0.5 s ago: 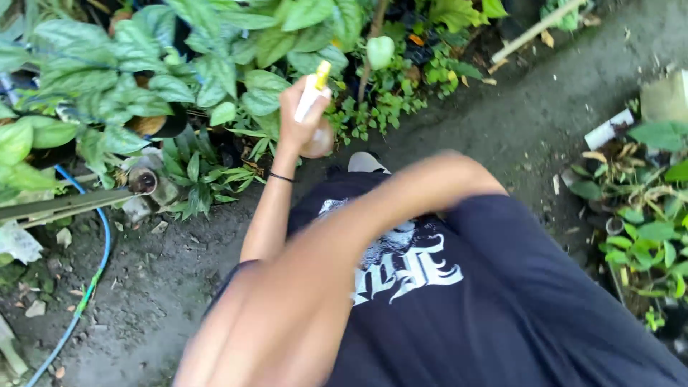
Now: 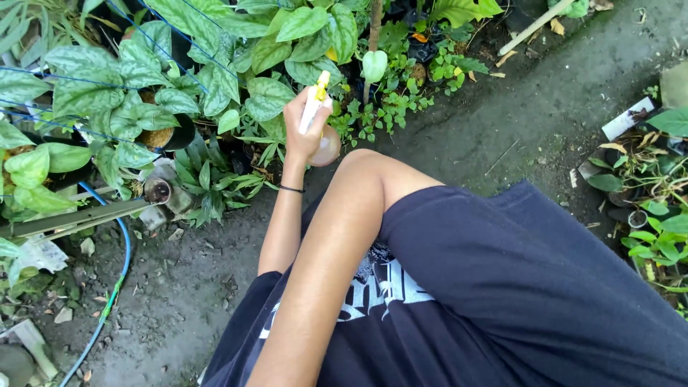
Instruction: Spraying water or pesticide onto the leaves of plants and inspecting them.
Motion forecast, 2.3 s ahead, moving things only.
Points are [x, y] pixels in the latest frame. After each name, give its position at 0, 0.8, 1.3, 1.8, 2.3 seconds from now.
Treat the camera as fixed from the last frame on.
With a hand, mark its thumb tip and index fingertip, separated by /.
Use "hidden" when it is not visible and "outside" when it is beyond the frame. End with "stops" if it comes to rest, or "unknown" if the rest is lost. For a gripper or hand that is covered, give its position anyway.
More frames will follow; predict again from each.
right hand: [271, 286]/[220, 278] [292, 205]/[265, 186] [343, 84]/[346, 69] [339, 52]/[335, 53] [341, 58]/[338, 53]

